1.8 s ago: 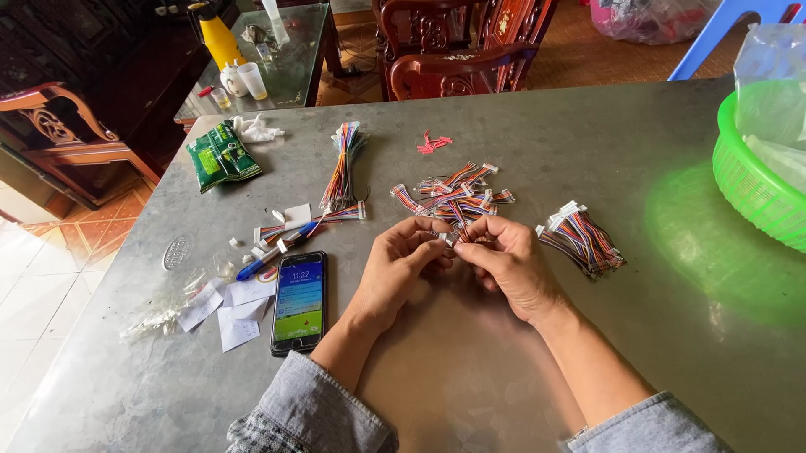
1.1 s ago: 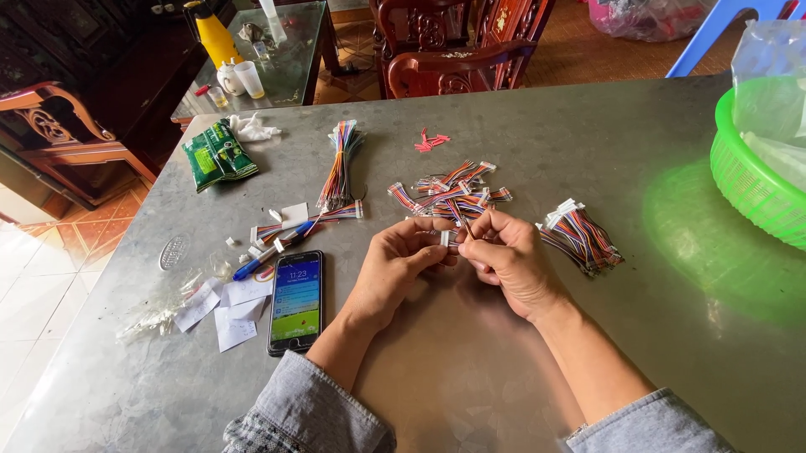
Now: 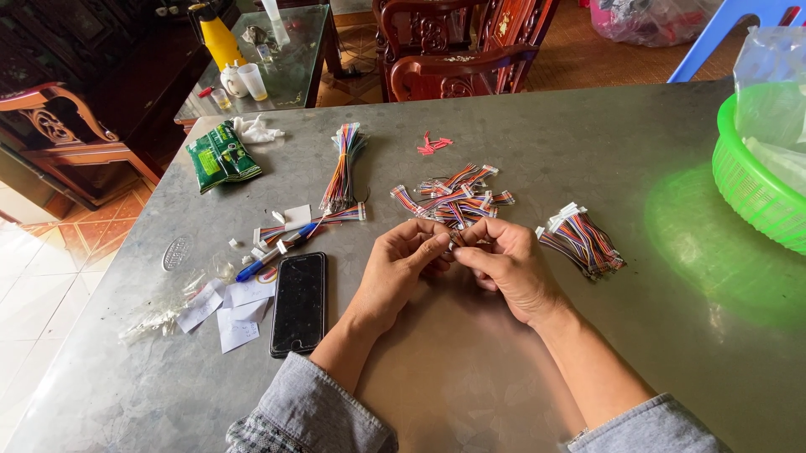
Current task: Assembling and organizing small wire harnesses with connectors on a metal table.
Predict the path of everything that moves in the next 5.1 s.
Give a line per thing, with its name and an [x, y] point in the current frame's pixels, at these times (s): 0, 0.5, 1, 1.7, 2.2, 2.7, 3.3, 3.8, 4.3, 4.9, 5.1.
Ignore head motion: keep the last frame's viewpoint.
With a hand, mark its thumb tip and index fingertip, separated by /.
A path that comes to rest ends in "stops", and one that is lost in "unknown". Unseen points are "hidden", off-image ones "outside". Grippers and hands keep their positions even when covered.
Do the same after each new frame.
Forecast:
left hand: [450, 236]/[452, 236] [449, 254]/[454, 231] [448, 257]/[454, 234] [450, 240]/[452, 235] [453, 246]/[454, 235] [448, 258]/[452, 234] [450, 241]/[452, 236] [455, 242]/[457, 238] [449, 256]/[455, 233] [447, 244]/[452, 236] [450, 237]/[452, 237]
right hand: [450, 255]/[458, 250] [464, 254]/[475, 252] [462, 255]/[472, 254] [453, 254]/[460, 251] [457, 249]/[467, 249] stops

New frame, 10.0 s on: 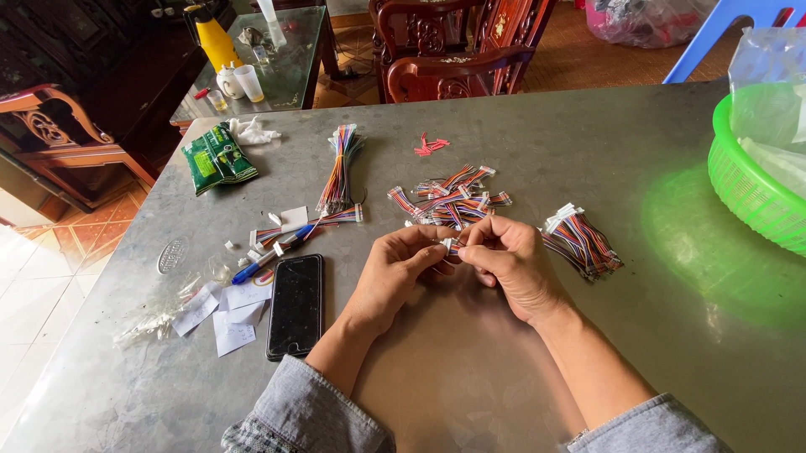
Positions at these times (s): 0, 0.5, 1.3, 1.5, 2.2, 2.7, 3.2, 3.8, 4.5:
multicolored wire harness with white connectors: hidden hidden hidden hidden [549, 226] [470, 208] [466, 209] [459, 221] [486, 244]
left hand: [448, 248]/[456, 236] [446, 249]/[456, 234] [445, 252]/[453, 236] [447, 252]/[455, 236] [410, 255]/[416, 226] [431, 257]/[440, 244] [448, 242]/[450, 237] [439, 247]/[442, 250] [455, 278]/[454, 267]
right hand: [458, 255]/[470, 253] [454, 256]/[466, 252] [463, 260]/[466, 258] [459, 260]/[464, 258] [543, 219]/[559, 209] [500, 211]/[493, 202] [455, 234]/[458, 238] [451, 229]/[459, 242] [461, 226]/[467, 232]

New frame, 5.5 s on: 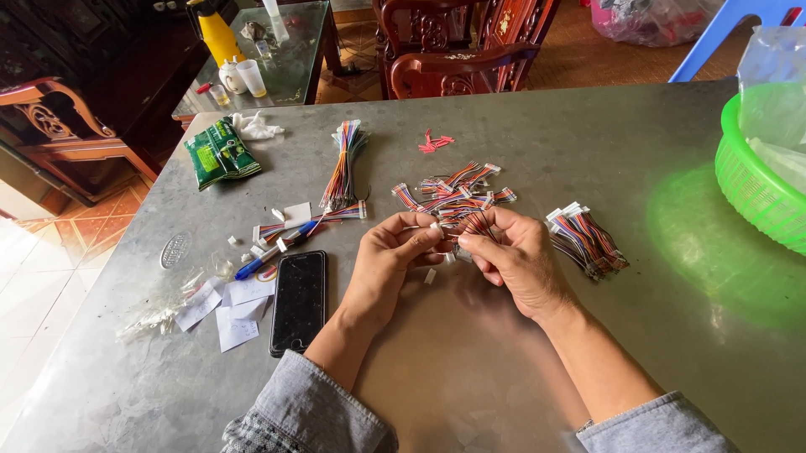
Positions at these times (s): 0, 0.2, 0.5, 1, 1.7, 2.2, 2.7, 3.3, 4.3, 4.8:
multicolored wire harness with white connectors: [474, 230] [471, 231] [471, 231] [469, 246] [469, 232] stops
small white plastic connector: [436, 226] [438, 226] [440, 228] [445, 233] [447, 237] [448, 237] [449, 239] hidden [447, 238] [448, 238]
left hand: [440, 232]/[438, 222] [438, 230]/[438, 221] [440, 232]/[442, 225] [440, 232]/[444, 223] [449, 245]/[451, 228] [446, 249]/[452, 223] [448, 251]/[453, 227] [452, 238]/[454, 232] [447, 252]/[451, 225] [452, 241]/[454, 233]

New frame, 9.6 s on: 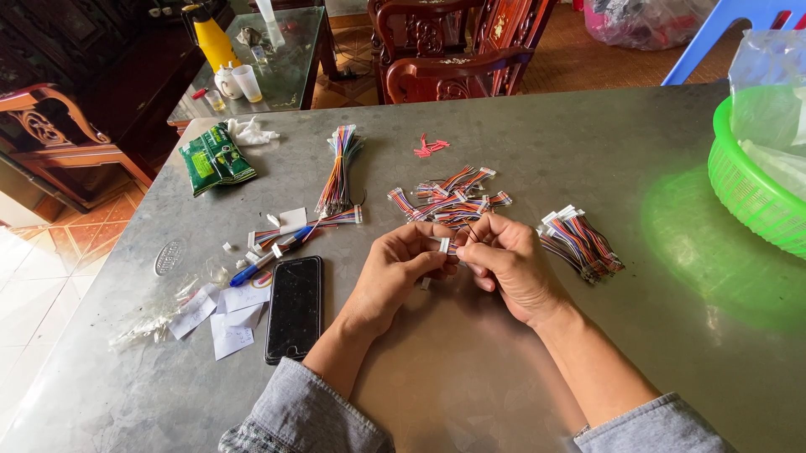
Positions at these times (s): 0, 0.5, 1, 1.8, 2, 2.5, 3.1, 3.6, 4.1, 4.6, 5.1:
multicolored wire harness with white connectors: [460, 242] [459, 241] [459, 242] [456, 243] [455, 243] [458, 247] [468, 256] [457, 250] stops

